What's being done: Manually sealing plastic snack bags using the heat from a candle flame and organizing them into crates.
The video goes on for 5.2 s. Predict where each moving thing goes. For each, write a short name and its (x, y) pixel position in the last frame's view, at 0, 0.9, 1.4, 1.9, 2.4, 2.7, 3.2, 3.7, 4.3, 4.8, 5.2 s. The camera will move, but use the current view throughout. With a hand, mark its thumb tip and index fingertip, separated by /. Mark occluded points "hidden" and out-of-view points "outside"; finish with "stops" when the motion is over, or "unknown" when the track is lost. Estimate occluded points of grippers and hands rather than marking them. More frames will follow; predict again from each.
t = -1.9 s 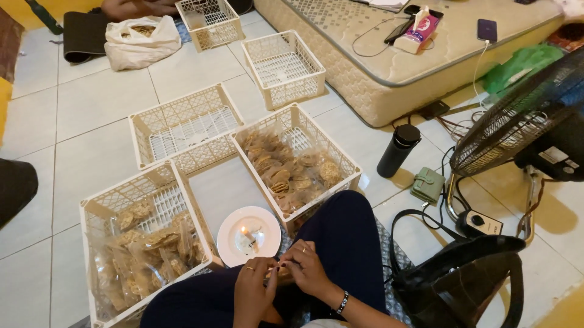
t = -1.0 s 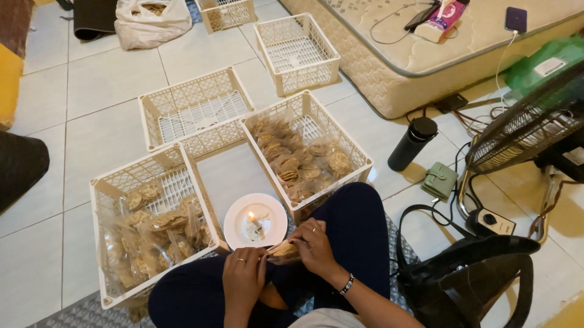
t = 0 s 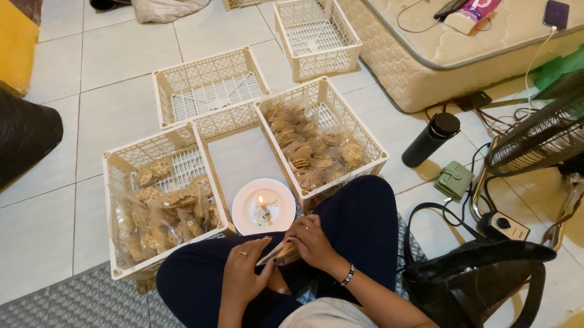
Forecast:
clear plastic bag of round crackers: (284, 253) (288, 257) (293, 260) (292, 249) (289, 241) (287, 241) (285, 240) (281, 239) (281, 234) stops
left hand: (271, 261)/(269, 239) (276, 259)/(280, 243) (276, 251)/(278, 244) (271, 235)/(276, 236) (270, 227)/(273, 227) (269, 224)/(271, 224) (268, 222)/(270, 222) (265, 220)/(267, 220) (262, 219)/(265, 217) stops
right hand: (291, 239)/(286, 241) (288, 241)/(285, 243) (286, 238)/(282, 229) (283, 220)/(280, 220) (279, 211)/(276, 213) (278, 210)/(274, 212) (273, 208)/(271, 210) (272, 207)/(270, 208) (272, 207)/(271, 205) stops

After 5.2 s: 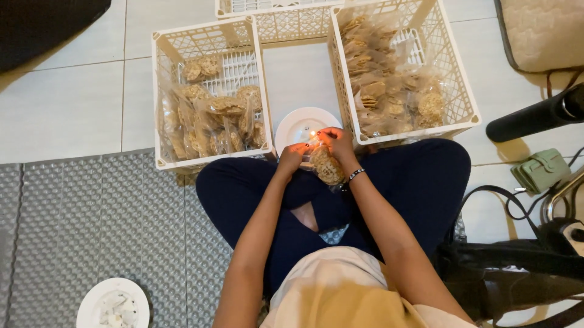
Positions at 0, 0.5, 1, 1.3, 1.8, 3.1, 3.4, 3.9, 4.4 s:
clear plastic bag of round crackers: (326, 165) (325, 164) (326, 164) (326, 161) (325, 160) (321, 171) (328, 170) (335, 181) (340, 182)
left hand: (310, 146)/(313, 146) (310, 147)/(311, 147) (309, 144)/(310, 144) (310, 141)/(313, 142) (308, 140)/(311, 141) (304, 157)/(305, 157) (311, 165)/(317, 161) (321, 177)/(328, 173) (328, 178)/(334, 175)
right hand: (320, 136)/(319, 134) (317, 136)/(316, 136) (319, 134)/(318, 132) (320, 131)/(320, 129) (321, 129)/(321, 126) (330, 140)/(325, 139) (337, 166)/(338, 146) (339, 175)/(341, 171) (345, 178)/(350, 175)

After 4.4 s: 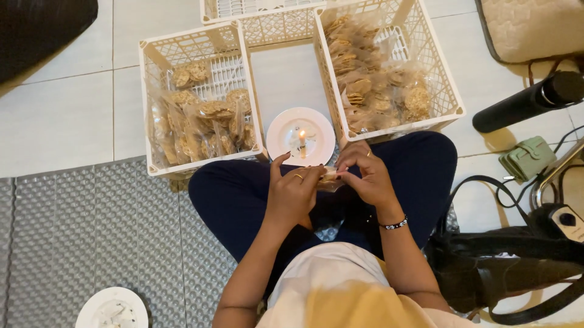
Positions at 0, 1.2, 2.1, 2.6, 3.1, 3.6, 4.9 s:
clear plastic bag of round crackers: (328, 179) (331, 180) (333, 182) (334, 184) (321, 170) (320, 175) (311, 165)
left hand: (317, 175)/(323, 171) (316, 174)/(325, 171) (317, 180)/(327, 173) (331, 179)/(330, 178) (319, 165)/(318, 165) (311, 158)/(311, 156) (297, 144)/(300, 143)
right hand: (334, 174)/(338, 171) (339, 173)/(338, 167) (341, 169)/(342, 169) (333, 175)/(335, 174) (325, 163)/(324, 162) (322, 151)/(324, 143) (308, 134)/(310, 133)

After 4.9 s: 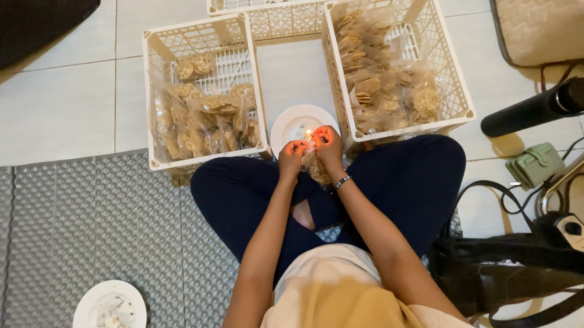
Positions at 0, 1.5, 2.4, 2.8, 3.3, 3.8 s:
clear plastic bag of round crackers: (316, 166) (326, 178) (340, 189) (343, 193) (332, 189) (340, 197)
left hand: (303, 145)/(305, 143) (314, 174)/(320, 172) (324, 183)/(331, 184) (325, 189)/(330, 184) (327, 184)/(330, 181) (335, 188)/(345, 181)
right hand: (314, 135)/(316, 133) (326, 182)/(326, 155) (351, 172)/(363, 141) (362, 172)/(351, 164) (338, 178)/(335, 180) (339, 180)/(341, 185)

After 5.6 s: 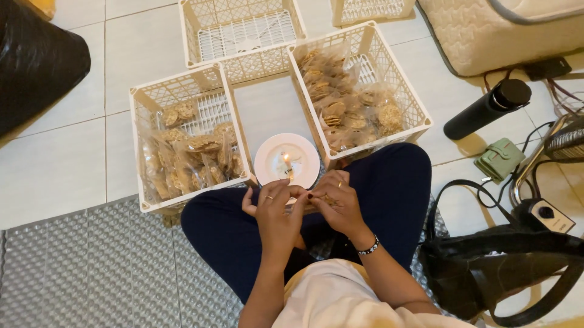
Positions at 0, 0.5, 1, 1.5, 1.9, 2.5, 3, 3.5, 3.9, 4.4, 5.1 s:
clear plastic bag of round crackers: (307, 205) (314, 234) (330, 249) (326, 227) (315, 199) (318, 197) (308, 181) (300, 172) (297, 170) stops
left hand: (310, 193)/(306, 195) (285, 220)/(315, 201) (324, 212)/(330, 195) (317, 207)/(312, 210) (303, 190)/(304, 194) (304, 198)/(297, 199) (290, 183)/(287, 185) (282, 169)/(282, 170) (282, 167)/(283, 168) (280, 166)/(282, 168) (277, 169)/(279, 171)
right hand: (307, 196)/(311, 197) (335, 202)/(329, 211) (324, 193)/(316, 199) (314, 191)/(296, 192) (358, 174)/(321, 176) (326, 165)/(322, 169) (312, 153)/(311, 157) (306, 144)/(304, 147) (305, 143)/(303, 144) (305, 142)/(302, 143) (299, 143)/(298, 143)

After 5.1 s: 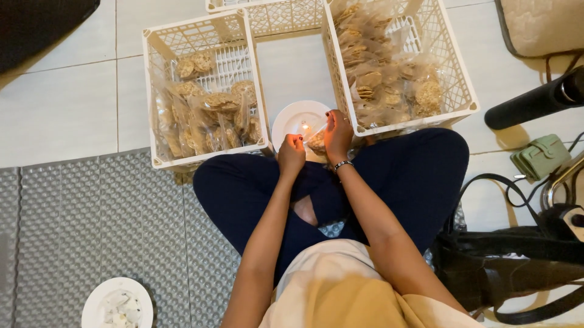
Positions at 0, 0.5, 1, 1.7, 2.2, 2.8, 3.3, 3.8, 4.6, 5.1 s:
left hand: (299, 138)/(300, 140) (298, 142)/(299, 144) (297, 144)/(298, 146) (298, 139)/(298, 141) (301, 137)/(302, 138) (294, 143)/(294, 144) (292, 147)/(292, 147) (294, 140)/(294, 140) stops

